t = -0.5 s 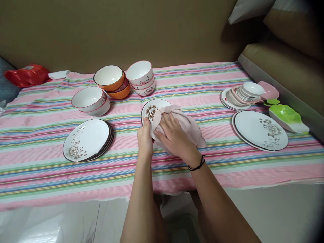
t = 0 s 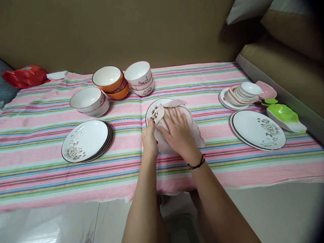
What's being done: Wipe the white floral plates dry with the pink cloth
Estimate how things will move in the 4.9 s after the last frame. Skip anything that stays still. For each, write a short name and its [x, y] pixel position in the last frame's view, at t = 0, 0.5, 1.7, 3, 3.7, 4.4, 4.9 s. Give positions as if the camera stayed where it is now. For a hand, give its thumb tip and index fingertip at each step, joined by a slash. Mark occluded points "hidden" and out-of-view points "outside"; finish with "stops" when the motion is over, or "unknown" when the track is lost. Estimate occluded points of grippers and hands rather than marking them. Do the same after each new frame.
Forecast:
white floral plate: [165, 124] [160, 123] [172, 128] [165, 126] [148, 120] [152, 120] [156, 120]
left hand: [148, 116]/[159, 116] [148, 117]/[155, 117] [162, 118]/[163, 137] [151, 118]/[159, 126] [131, 120]/[144, 119] [138, 118]/[151, 126] [140, 118]/[153, 123]
right hand: [157, 127]/[160, 112] [154, 130]/[153, 116] [163, 122]/[166, 107] [156, 128]/[155, 115] [157, 129]/[151, 129] [163, 127]/[158, 128] [161, 125]/[156, 120]

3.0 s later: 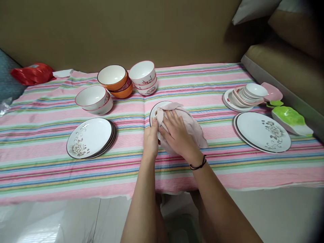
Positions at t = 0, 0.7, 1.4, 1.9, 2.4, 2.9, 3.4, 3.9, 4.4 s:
white floral plate: [169, 126] [151, 119] [156, 119] [159, 119] [162, 121] [154, 119] [159, 120] stops
left hand: [155, 117]/[162, 125] [134, 119]/[147, 118] [142, 117]/[154, 125] [144, 116]/[156, 122] [149, 116]/[157, 129] [138, 116]/[152, 124] [145, 115]/[154, 130] [142, 116]/[154, 126] [146, 116]/[157, 126]
right hand: [159, 127]/[159, 114] [160, 128]/[154, 128] [166, 126]/[161, 127] [164, 124]/[159, 119] [160, 126]/[153, 118] [160, 131]/[153, 133] [165, 125]/[161, 130] [162, 125]/[160, 128] [160, 126]/[158, 124]

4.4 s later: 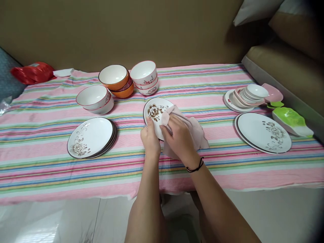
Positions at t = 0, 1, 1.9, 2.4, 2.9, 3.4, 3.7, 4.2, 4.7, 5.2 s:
white floral plate: [162, 120] hidden hidden [168, 122] [166, 120] [165, 122] [166, 132] [169, 134] [169, 116] [169, 128]
right hand: [162, 126]/[160, 124] [164, 128]/[153, 125] [161, 129]/[152, 119] [172, 119]/[176, 102] [189, 109]/[191, 123] [190, 112]/[187, 106] [184, 115]/[187, 122] [184, 113]/[189, 124] [187, 112]/[185, 109] [185, 115]/[184, 105]

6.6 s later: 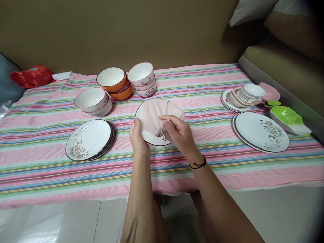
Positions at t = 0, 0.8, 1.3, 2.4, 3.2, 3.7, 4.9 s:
white floral plate: [157, 123] [156, 123] [171, 132] [172, 136] [163, 124] [176, 131] [180, 134]
pink cloth: [160, 117] [165, 125] [175, 132] [187, 124] [181, 128] [198, 120] [200, 108]
left hand: [138, 116]/[144, 113] [138, 117]/[144, 116] [159, 119]/[162, 124] [159, 121]/[163, 127] [139, 118]/[152, 114] [153, 119]/[163, 118] [154, 120]/[164, 121]
right hand: [164, 122]/[158, 120] [166, 127]/[160, 126] [172, 122]/[169, 122] [168, 119]/[171, 112] [181, 114]/[181, 105] [207, 109]/[178, 106] [205, 118]/[184, 114]

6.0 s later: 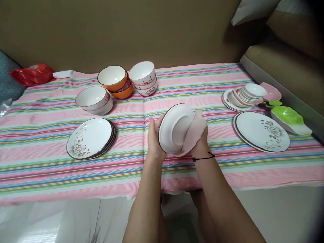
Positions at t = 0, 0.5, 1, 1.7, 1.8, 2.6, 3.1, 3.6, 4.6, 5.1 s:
white floral plate: [178, 128] [170, 126] [169, 127] [163, 126] [163, 126] [169, 131] [166, 129] [172, 131] stops
pink cloth: [193, 134] [183, 131] [180, 130] [173, 132] [174, 132] [173, 127] [170, 124] [182, 129] [178, 127] [173, 125]
left hand: [151, 116]/[168, 116] [153, 116]/[159, 115] [156, 118]/[164, 115] [149, 119]/[157, 114] [151, 119]/[159, 114] [151, 117]/[162, 112] [144, 117]/[158, 111] [156, 117]/[167, 116] [157, 117]/[167, 116] [156, 117]/[165, 114]
right hand: [199, 111]/[192, 123] [187, 111]/[182, 115] [183, 115]/[183, 107] [167, 119]/[163, 105] [172, 117]/[165, 105] [161, 123]/[151, 115] [153, 130]/[152, 114] [181, 111]/[178, 108] [172, 115]/[169, 104] [167, 122]/[155, 113]

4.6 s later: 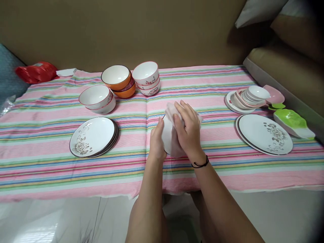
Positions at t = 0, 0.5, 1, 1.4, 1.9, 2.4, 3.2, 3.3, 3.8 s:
white floral plate: [176, 132] [174, 132] [173, 131] [172, 130] [173, 132] [158, 120] [162, 119] [163, 121] [173, 132]
pink cloth: [182, 128] [178, 125] [180, 127] [178, 123] [179, 127] [176, 122] [177, 121] [178, 121] [179, 129]
left hand: [161, 117]/[171, 116] [160, 117]/[169, 114] [165, 119]/[172, 119] [158, 117]/[164, 116] [166, 120]/[172, 119] [140, 119]/[149, 110] [131, 118]/[158, 107] [133, 118]/[162, 108] [149, 117]/[173, 114]
right hand: [176, 115]/[173, 104] [171, 121]/[159, 113] [181, 113]/[178, 102] [169, 121]/[163, 108] [180, 114]/[176, 102] [178, 116]/[173, 104] [182, 115]/[176, 102] [182, 115]/[177, 101] [174, 119]/[168, 107]

